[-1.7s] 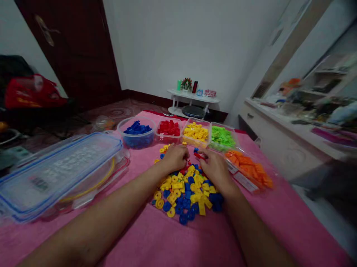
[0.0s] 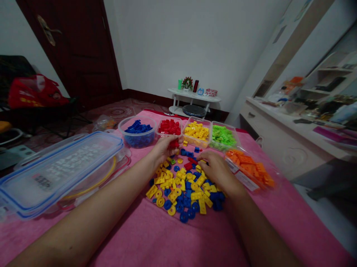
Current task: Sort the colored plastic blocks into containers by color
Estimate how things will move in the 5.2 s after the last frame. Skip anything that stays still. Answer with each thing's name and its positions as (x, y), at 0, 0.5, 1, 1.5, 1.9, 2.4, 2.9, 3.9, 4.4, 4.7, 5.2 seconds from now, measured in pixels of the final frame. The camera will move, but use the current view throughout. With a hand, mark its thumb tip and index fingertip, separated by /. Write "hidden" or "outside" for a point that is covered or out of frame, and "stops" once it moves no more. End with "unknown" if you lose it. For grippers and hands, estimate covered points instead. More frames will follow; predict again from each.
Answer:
bunch of red blocks: (174, 144) (180, 151) (188, 158) hidden hidden hidden hidden hidden hidden hidden hidden
left hand: (180, 137)/(181, 137) (187, 143)/(188, 144) (193, 147)/(197, 150) unknown
right hand: (201, 161)/(196, 159) (192, 167)/(189, 166) (198, 152)/(194, 147) (213, 144)/(207, 143) (217, 155)/(213, 156) (213, 173)/(207, 166) (209, 153)/(208, 155) (206, 154)/(205, 150) (200, 151)/(197, 148) (204, 148)/(202, 146) (206, 149)/(202, 147)

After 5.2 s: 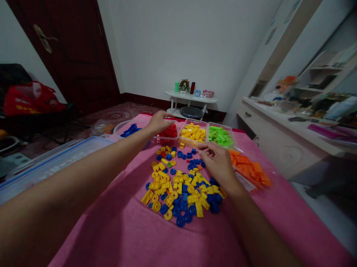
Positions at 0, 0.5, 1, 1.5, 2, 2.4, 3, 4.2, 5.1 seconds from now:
left hand: (173, 123)/(173, 120) (167, 155)/(172, 155) (178, 155)/(181, 147) (182, 163)/(186, 155) (177, 154)/(184, 148) (178, 152)/(184, 147) (184, 150)/(185, 146) (163, 158)/(167, 156) (187, 156)/(185, 151)
right hand: (201, 151)/(197, 149) (187, 165)/(184, 165) (198, 157)/(194, 148) (198, 156)/(194, 153) (200, 156)/(196, 157) (199, 158)/(195, 153) (198, 154)/(194, 150) (190, 151)/(184, 151) (219, 147)/(216, 143)

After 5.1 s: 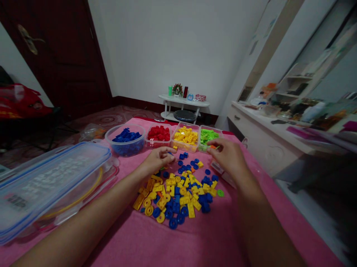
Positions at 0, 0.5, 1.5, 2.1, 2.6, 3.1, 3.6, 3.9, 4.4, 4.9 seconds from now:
left hand: (179, 159)/(177, 154) (202, 251)/(215, 213) (151, 171)/(152, 167) (157, 162)/(162, 162) (160, 166)/(163, 163) (159, 177)/(167, 175) (158, 176)/(165, 174) (160, 175)/(164, 174) (159, 178)/(164, 175) (171, 157)/(174, 155)
right hand: (209, 149)/(206, 146) (211, 151)/(209, 150) (167, 180)/(158, 170) (194, 165)/(190, 167) (193, 167)/(188, 165) (180, 170)/(176, 167) (172, 181)/(171, 178) (173, 180)/(171, 177) (173, 179)/(170, 176) (174, 165)/(173, 164)

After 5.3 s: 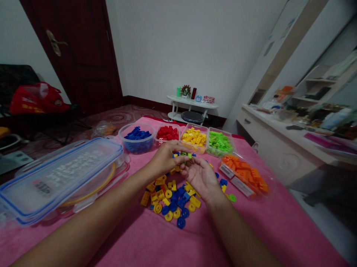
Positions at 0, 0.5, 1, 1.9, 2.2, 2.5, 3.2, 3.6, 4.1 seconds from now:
green ring block: (233, 198) (233, 198) (233, 198) (228, 173) (226, 164) (211, 158) (195, 170) (195, 170) (190, 167)
bunch of green blocks: (186, 155) (194, 164) hidden hidden hidden hidden hidden hidden hidden
left hand: (189, 158)/(192, 155) (184, 152)/(187, 148) (164, 148)/(166, 151) stops

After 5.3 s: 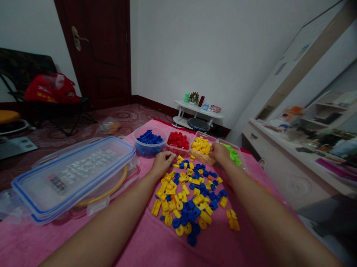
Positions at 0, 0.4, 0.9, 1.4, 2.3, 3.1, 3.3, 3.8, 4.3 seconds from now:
bunch of blue blocks: hidden hidden hidden hidden hidden (196, 172) (189, 175) hidden hidden
left hand: (176, 155)/(177, 159) (176, 155)/(178, 159) (177, 156)/(178, 158) (178, 157)/(178, 159) (192, 186)/(195, 186) (197, 163)/(203, 170) (196, 163)/(199, 168) (169, 127)/(168, 130) (188, 179)/(184, 176)
right hand: (214, 152)/(212, 150) (229, 143)/(227, 141) (206, 195)/(201, 184) (205, 186)/(203, 184) (208, 188)/(203, 184) (202, 172)/(201, 166) (207, 167)/(206, 164) (202, 174)/(199, 171) (198, 180)/(197, 176)

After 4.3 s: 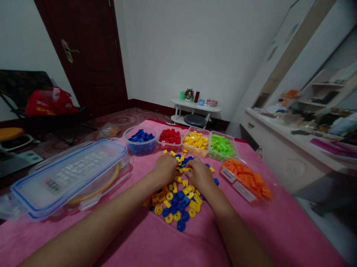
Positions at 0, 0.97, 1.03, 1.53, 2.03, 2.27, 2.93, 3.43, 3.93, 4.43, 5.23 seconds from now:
bunch of yellow blocks: (183, 170) (178, 163) (177, 164) (179, 161) hidden hidden hidden hidden hidden hidden hidden
bunch of blue blocks: hidden hidden hidden hidden hidden hidden hidden (200, 165) (180, 163) (173, 147) hidden
left hand: (177, 171)/(174, 169) (181, 160)/(183, 161) (181, 160)/(184, 162) (182, 156)/(184, 155) (203, 143)/(204, 143) (188, 171)/(193, 172) (187, 173)/(190, 175) (196, 156)/(200, 164) (186, 155)/(187, 157) (176, 141)/(178, 140) (155, 123)/(159, 123)
right hand: (188, 172)/(187, 167) (187, 158)/(190, 154) (184, 160)/(186, 156) (195, 176)/(195, 171) (211, 175)/(207, 172) (210, 195)/(202, 183) (218, 191)/(211, 183) (202, 171)/(198, 161) (206, 174)/(203, 172) (193, 170)/(188, 169) (184, 163)/(183, 162)

